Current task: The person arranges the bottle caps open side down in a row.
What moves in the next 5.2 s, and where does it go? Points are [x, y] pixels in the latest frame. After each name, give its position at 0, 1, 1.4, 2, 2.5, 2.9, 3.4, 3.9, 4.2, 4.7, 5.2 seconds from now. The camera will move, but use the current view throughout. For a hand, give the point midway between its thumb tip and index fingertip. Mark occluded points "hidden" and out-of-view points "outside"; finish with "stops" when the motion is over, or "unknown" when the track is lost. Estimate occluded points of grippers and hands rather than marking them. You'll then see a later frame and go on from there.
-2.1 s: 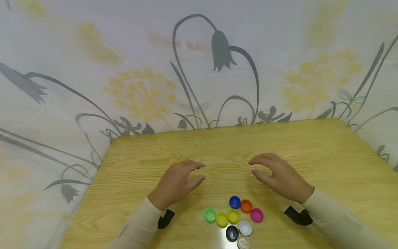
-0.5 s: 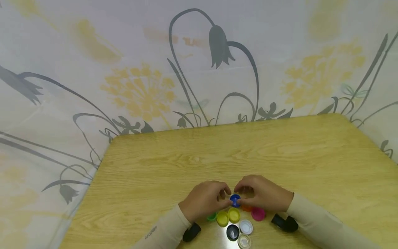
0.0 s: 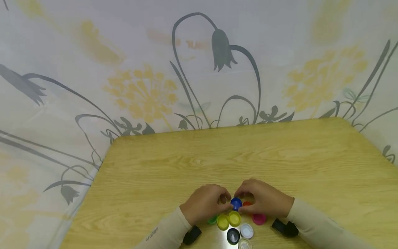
blue bottle cap: [236, 204] [235, 204] [235, 202] [231, 197] [229, 197] [227, 196] [227, 193] [227, 194] [227, 196] [226, 195] [215, 186]
left hand: [233, 203] [235, 206] [234, 202] [230, 196] [228, 194] [226, 193] [226, 193] [226, 196] [227, 197] [227, 197] [216, 188]
right hand: [237, 204] [235, 205] [235, 203] [232, 197] [232, 197] [230, 197] [230, 194] [231, 193] [231, 194] [229, 193] [217, 188]

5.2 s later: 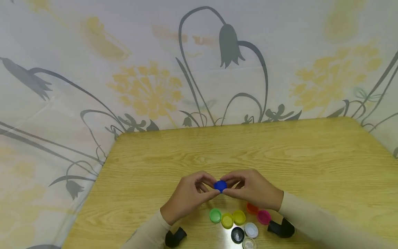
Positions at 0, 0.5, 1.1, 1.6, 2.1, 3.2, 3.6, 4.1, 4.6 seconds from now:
blue bottle cap: [220, 185] [205, 177] [194, 178] [194, 182] stops
left hand: [221, 187] [207, 178] [196, 179] [196, 184] [195, 185] [204, 194] [211, 203] [212, 214] [213, 215]
right hand: [222, 187] [207, 180] [198, 179] [198, 183] [198, 184] [215, 193] [217, 202] [219, 211] [217, 216]

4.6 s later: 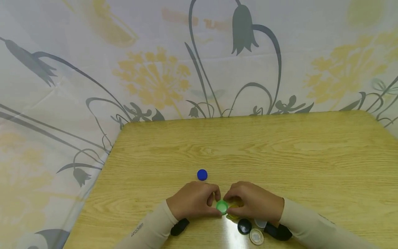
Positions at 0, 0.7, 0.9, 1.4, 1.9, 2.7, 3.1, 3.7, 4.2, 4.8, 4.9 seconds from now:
green bottle cap: [222, 207] [223, 201] [225, 200] [226, 191] [226, 184] stops
left hand: [220, 208] [224, 203] [225, 202] [227, 193] [227, 185] [228, 182] [227, 182] [226, 182] [224, 186] [226, 183] [226, 182]
right hand: [225, 208] [226, 202] [227, 200] [229, 192] [229, 186] [229, 184] [228, 183] [229, 179] [228, 181] stops

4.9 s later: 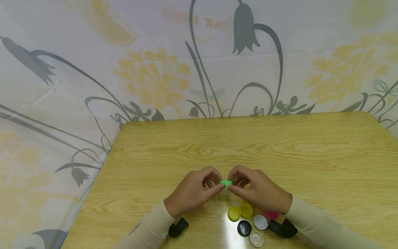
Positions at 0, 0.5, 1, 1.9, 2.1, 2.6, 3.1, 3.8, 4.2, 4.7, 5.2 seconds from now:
green bottle cap: [226, 183] [226, 181] [222, 174] [217, 173] [215, 173] stops
left hand: [226, 183] [226, 180] [222, 173] [217, 173] [216, 173] [215, 175] [215, 175] [214, 176] [224, 180] [231, 203] [232, 211]
right hand: [228, 184] [228, 185] [224, 176] [219, 174] [217, 175] [217, 176] [218, 176] [224, 174] [235, 180] [237, 199] [236, 210]

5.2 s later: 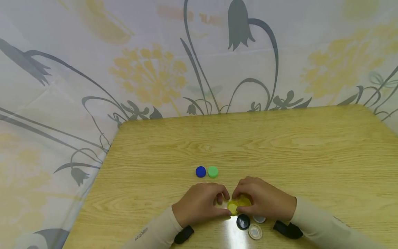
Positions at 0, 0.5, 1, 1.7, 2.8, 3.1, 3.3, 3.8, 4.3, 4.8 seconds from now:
yellow bottle cap: [233, 208] [232, 208] [232, 207] [231, 206] [231, 206] [231, 206] [231, 206] [230, 204] [230, 200] [232, 194]
left hand: [231, 206] [231, 207] [231, 207] [231, 207] [231, 207] [231, 207] [231, 207] [231, 205] [231, 202] [232, 195]
right hand: [234, 205] [235, 208] [235, 207] [234, 207] [233, 206] [234, 206] [234, 207] [233, 204] [233, 200] [234, 194]

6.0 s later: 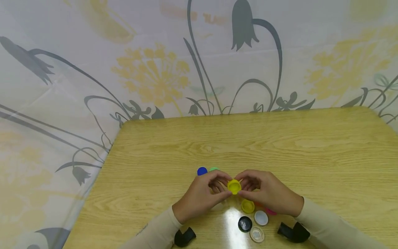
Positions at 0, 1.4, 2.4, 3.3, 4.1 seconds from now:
yellow bottle cap: [234, 187] [233, 187] [233, 186] [230, 174] [227, 173]
left hand: [234, 186] [233, 188] [234, 187] [230, 174] [228, 173]
right hand: [237, 186] [235, 186] [234, 187] [232, 176] [230, 173]

